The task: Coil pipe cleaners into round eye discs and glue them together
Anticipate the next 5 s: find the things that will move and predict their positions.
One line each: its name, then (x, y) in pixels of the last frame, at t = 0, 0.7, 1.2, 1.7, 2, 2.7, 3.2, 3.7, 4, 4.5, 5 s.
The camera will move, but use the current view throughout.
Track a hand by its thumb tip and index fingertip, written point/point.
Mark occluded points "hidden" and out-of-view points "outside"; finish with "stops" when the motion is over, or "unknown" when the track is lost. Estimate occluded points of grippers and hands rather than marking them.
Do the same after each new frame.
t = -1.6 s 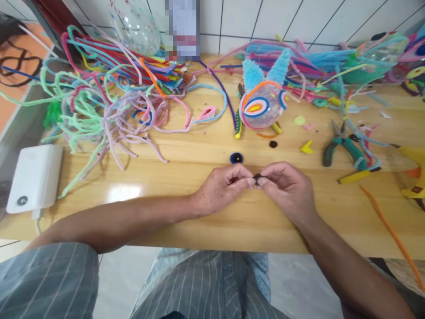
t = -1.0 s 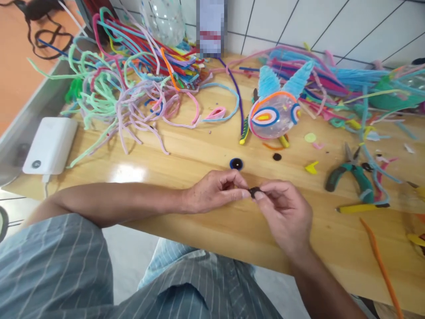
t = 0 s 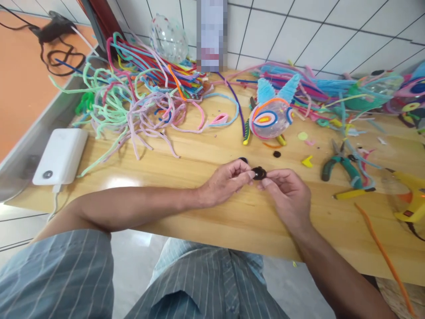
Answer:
left hand: (257, 173)/(249, 180) (260, 180)/(251, 184) (261, 184)/(253, 187) (262, 187)/(259, 187) (260, 184)/(259, 185) (262, 186)/(256, 192) (264, 190)/(253, 191) (263, 192)/(252, 184) (258, 188)/(257, 176) (257, 186)/(258, 179) (259, 188)/(259, 179)

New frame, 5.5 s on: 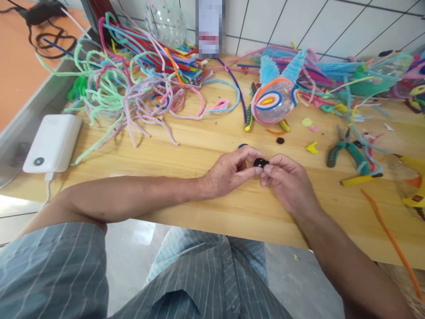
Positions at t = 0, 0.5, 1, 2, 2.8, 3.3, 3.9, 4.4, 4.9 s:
black pipe cleaner eye disc: (260, 163) (259, 163) (258, 175) (256, 173) (259, 173) stops
green-handled pliers: (344, 144) (344, 144) (344, 144) (344, 144) (344, 144) (344, 144) (344, 144) (346, 147) outside
left hand: (263, 171)/(263, 160) (263, 169)/(262, 163) (259, 183)/(263, 171) (255, 179)/(254, 174) (258, 179)/(259, 173) (258, 181)/(263, 175) stops
right hand: (261, 168)/(268, 169) (264, 165)/(267, 166) (266, 176)/(267, 181) unknown

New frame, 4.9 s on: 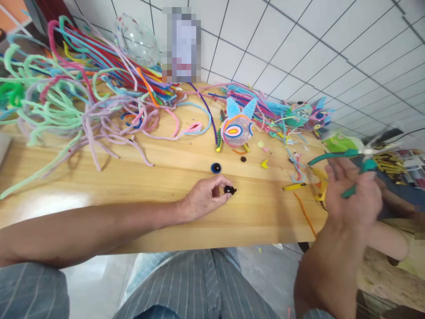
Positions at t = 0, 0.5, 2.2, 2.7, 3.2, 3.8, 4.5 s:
black pipe cleaner eye disc: (229, 190) (232, 186) (249, 255) (254, 238) (243, 199) stops
green-handled pliers: (360, 157) (272, 202) hidden (243, 257) (249, 233) (254, 212) (250, 213)
left hand: (229, 194)/(231, 188) (237, 193)/(234, 184) (246, 261)/(253, 259) (259, 254)/(256, 235) (249, 208)/(243, 197) (249, 212)/(243, 202) (248, 214)/(242, 201)
right hand: (373, 173)/(351, 182) (282, 223)/(269, 209) unknown

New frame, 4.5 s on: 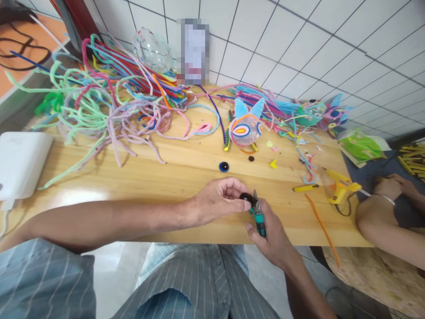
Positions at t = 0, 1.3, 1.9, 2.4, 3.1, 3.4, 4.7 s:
green-handled pliers: (257, 212) (269, 208) (259, 210) (258, 215) (272, 192) (279, 178) (271, 180)
left hand: (255, 210)/(249, 198) (252, 207)/(245, 197) (254, 211)/(247, 200) (252, 211)/(248, 201) (248, 210)/(244, 201) (247, 204)/(243, 198) (247, 209)/(248, 204)
right hand: (248, 221)/(246, 203) (258, 215)/(255, 212) (249, 220)/(248, 215) (250, 218)/(247, 208) (263, 202)/(264, 198) (271, 182)/(283, 182) (249, 207)/(249, 208)

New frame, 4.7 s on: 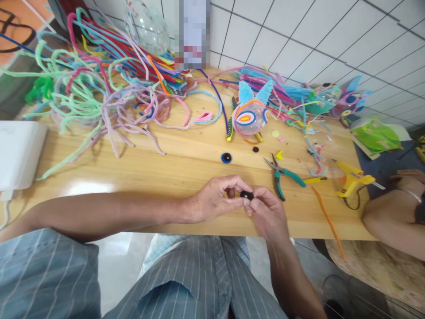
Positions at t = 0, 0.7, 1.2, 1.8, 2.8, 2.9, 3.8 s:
left hand: (251, 202)/(251, 196) (251, 197)/(246, 198) (250, 188)/(243, 188) (249, 190)/(246, 191) (246, 189)/(243, 195) (246, 190)/(244, 196) (246, 195)/(250, 193)
right hand: (252, 199)/(252, 200) (247, 197)/(249, 200) (246, 196)/(248, 188) (247, 193)/(250, 191) stops

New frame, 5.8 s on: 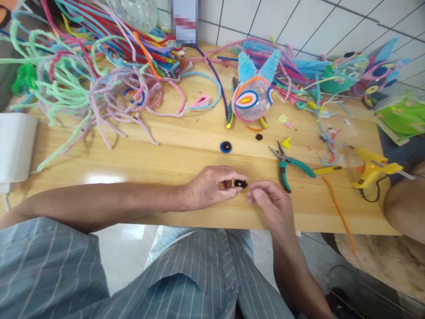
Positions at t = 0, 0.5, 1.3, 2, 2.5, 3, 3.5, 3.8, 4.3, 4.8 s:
black pipe cleaner eye disc: (240, 183) (240, 183) (251, 192) (250, 191) (246, 181) (241, 161) (242, 165) (241, 168) (242, 170) (239, 157)
left hand: (241, 188)/(249, 181) (240, 187)/(247, 177) (251, 201)/(247, 202) (249, 193)/(241, 195) (245, 175)/(243, 183) (237, 158)/(237, 166) (244, 168)/(240, 174) (244, 173)/(238, 178) (245, 172)/(240, 177) (242, 155)/(233, 163)
right hand: (253, 188)/(251, 190) (244, 185)/(245, 188) (254, 194)/(262, 191) (253, 194)/(263, 193) (248, 180)/(258, 178) (245, 163)/(250, 161) (244, 166)/(245, 168) (244, 170)/(245, 171) (247, 169)/(249, 170) (243, 171)/(244, 170)

